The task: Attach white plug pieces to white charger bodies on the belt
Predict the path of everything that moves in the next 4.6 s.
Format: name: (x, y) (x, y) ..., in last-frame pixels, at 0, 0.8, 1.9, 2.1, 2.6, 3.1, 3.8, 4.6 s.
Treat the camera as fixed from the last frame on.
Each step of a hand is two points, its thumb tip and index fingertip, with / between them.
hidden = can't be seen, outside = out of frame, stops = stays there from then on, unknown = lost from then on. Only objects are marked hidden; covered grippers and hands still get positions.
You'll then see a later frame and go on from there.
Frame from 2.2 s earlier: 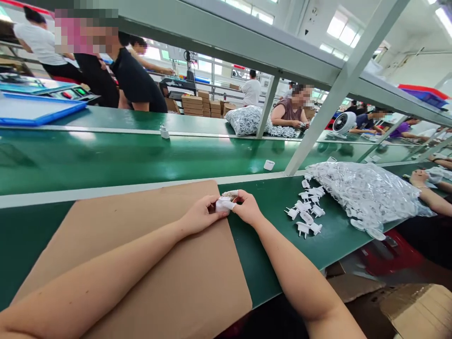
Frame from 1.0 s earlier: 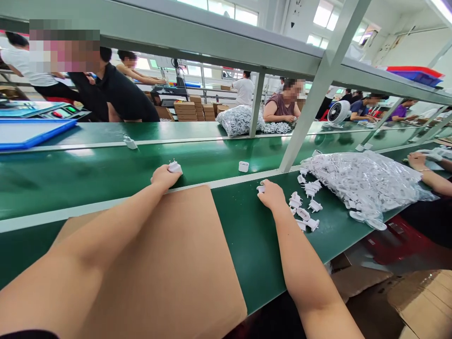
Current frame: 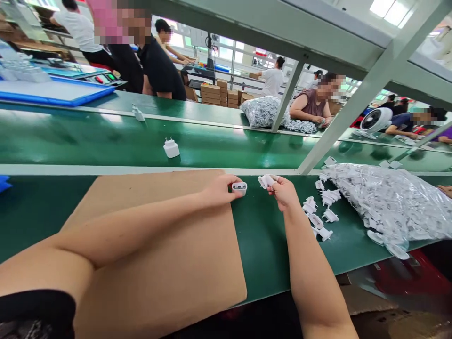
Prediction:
white charger body: (239, 188) (210, 190) (219, 164) (197, 147) (172, 143) stops
white plug piece: (266, 181) (173, 177) (220, 159) (196, 143) (169, 136) stops
left hand: (243, 193)/(244, 187) (237, 203)/(233, 201) (224, 175)/(221, 170) (202, 155)/(197, 152) (228, 188)/(226, 172) (233, 199)/(237, 189) (234, 201)/(234, 206) (233, 203)/(233, 206)
right hand: (264, 181)/(263, 178) (240, 193)/(232, 188) (239, 187)/(243, 177) (237, 190)/(237, 182) (239, 191)/(236, 183) (235, 193)/(235, 179) (232, 197)/(226, 185) (293, 196)/(293, 189)

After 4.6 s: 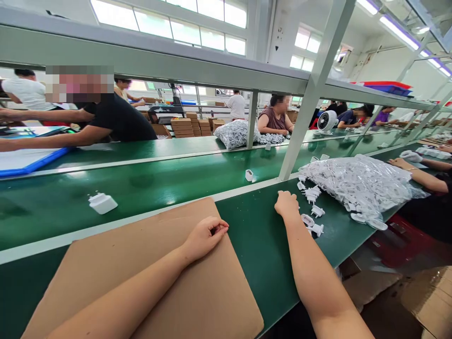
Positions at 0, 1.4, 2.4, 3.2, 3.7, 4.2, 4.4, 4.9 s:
white charger body: (250, 176) (228, 183) (209, 226) (210, 227) (217, 230) (196, 188) (186, 185) (180, 185)
white plug piece: hidden (252, 197) (224, 218) (221, 222) (220, 223) (198, 184) (187, 181) (180, 180)
left hand: (227, 226)/(228, 229) (228, 186)/(226, 184) (229, 231)/(228, 221) (228, 229)/(228, 224) (231, 231)/(227, 228) (198, 188)/(191, 185) (186, 188)/(177, 185) (180, 182)/(162, 176)
right hand: (280, 202)/(279, 195) (250, 191)/(247, 191) (230, 217)/(228, 207) (237, 222)/(224, 221) (235, 223)/(225, 223) (236, 212)/(235, 200) (260, 204)/(265, 190) (273, 212)/(270, 201)

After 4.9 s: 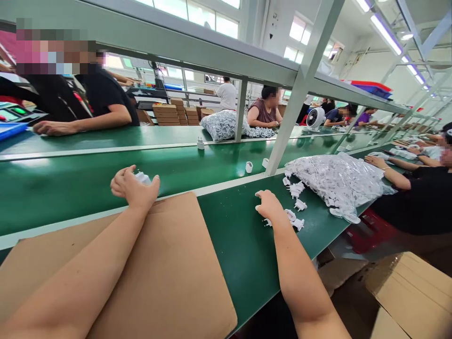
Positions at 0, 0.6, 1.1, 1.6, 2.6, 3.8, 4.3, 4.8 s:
white charger body: (142, 179) (127, 194) stops
white plug piece: (139, 174) (123, 188) (123, 188) (123, 188) (123, 188) (123, 188) hidden hidden
white charger body: (249, 167) (249, 167) (235, 170) (221, 185) (167, 235) (151, 204) (137, 184) (137, 184)
white plug piece: hidden (251, 204) (254, 203) (246, 206) (137, 244) (169, 189) (140, 187) (104, 184)
white charger body: (266, 163) (266, 163) (266, 163) (266, 163) (266, 163) (266, 163) (266, 163) (193, 177)
white plug piece: hidden hidden hidden (277, 220) (277, 220) (277, 220) (246, 209) (242, 193)
left hand: (157, 175)/(134, 167) (170, 176)/(162, 164) (235, 176)/(225, 165) (215, 191)/(214, 185) (210, 227)/(205, 226) (190, 195)/(186, 189) (163, 172)/(145, 157) (197, 180)/(198, 175)
right hand: (256, 207)/(254, 196) (238, 203)/(241, 199) (236, 209)/(232, 198) (234, 207)/(232, 197) (207, 219)/(205, 212) (248, 211)/(248, 190) (248, 213)/(238, 205) (236, 192)/(239, 189)

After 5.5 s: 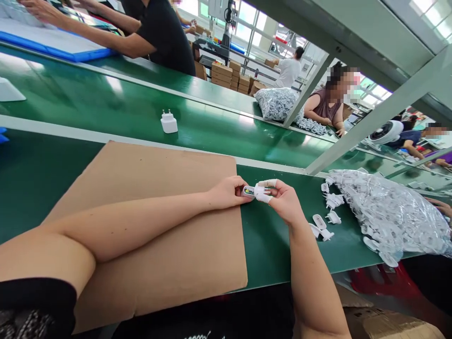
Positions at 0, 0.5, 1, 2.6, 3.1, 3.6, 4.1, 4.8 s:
white charger body: (248, 191) (248, 193) (248, 194) hidden (191, 134) (191, 134) hidden hidden
white plug piece: (260, 192) (252, 190) (251, 190) hidden (190, 128) hidden hidden hidden
right hand: (256, 196)/(259, 185) (256, 191)/(250, 187) (258, 191)/(251, 188) (252, 184)/(258, 177) (315, 205)/(316, 196) (366, 243)/(380, 246) (364, 228)/(381, 230) (369, 224)/(380, 226)

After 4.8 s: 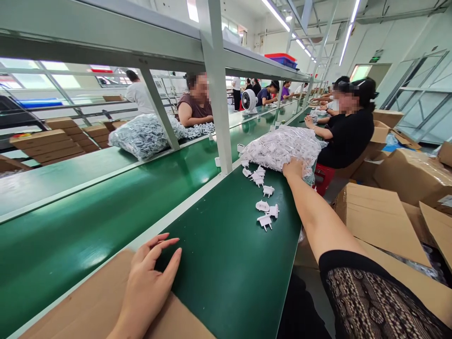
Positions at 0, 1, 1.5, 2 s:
right hand: (286, 164)/(291, 159) (268, 181)/(269, 173) (286, 165)/(286, 158) unknown

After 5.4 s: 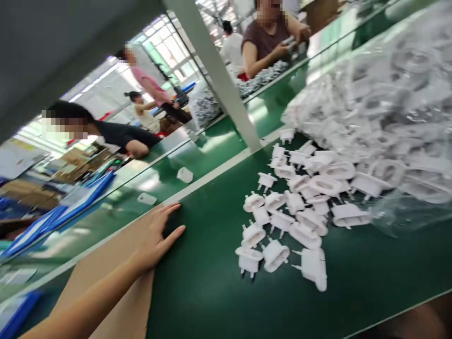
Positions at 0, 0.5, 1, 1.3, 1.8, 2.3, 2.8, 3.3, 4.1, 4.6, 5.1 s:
white charger body: (146, 199) (102, 215) hidden hidden hidden (119, 263) stops
white charger body: (185, 175) (185, 175) (185, 175) (170, 182) (158, 240) (170, 245) stops
white plug piece: hidden hidden hidden outside (100, 257) (108, 256) (104, 265) (117, 257) (114, 262) (129, 261) (138, 259)
left hand: (183, 223)/(182, 205) (154, 200)/(128, 200) (167, 186)/(161, 178) (158, 191)/(161, 190) (127, 261)/(135, 256) (136, 273)/(141, 262) (130, 274)/(138, 265) (129, 275)/(137, 266) (131, 273)/(136, 268) (130, 275)/(132, 273) (133, 274)/(134, 274)

